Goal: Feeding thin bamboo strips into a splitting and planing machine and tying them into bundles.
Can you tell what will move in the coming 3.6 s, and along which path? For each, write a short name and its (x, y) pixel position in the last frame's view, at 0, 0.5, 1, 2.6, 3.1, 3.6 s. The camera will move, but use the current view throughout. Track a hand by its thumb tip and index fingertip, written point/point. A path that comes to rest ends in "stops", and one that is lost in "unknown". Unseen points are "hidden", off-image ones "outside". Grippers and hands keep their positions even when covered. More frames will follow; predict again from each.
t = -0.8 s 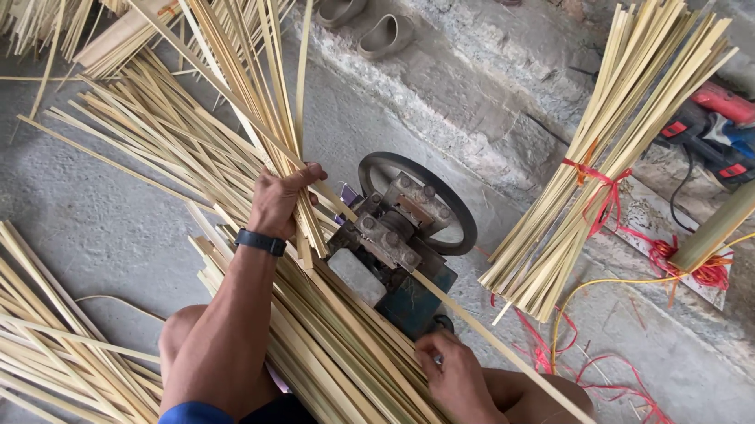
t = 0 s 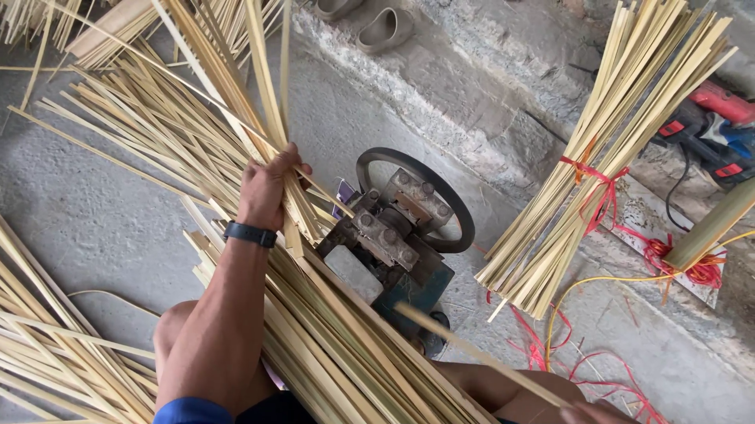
bunch of thin bamboo strips: (242, 94) (261, 97) (255, 98) (18, 370) (37, 369) (37, 369)
single bamboo strip: hidden (472, 319) (344, 207) hidden hidden hidden
single bamboo strip: hidden hidden hidden (387, 310) (428, 320) (475, 331)
left hand: (293, 148)/(295, 154) (314, 164)/(304, 156) (313, 162)/(298, 161) (138, 381)/(61, 406) (312, 167)/(308, 152) (311, 167)/(312, 162)

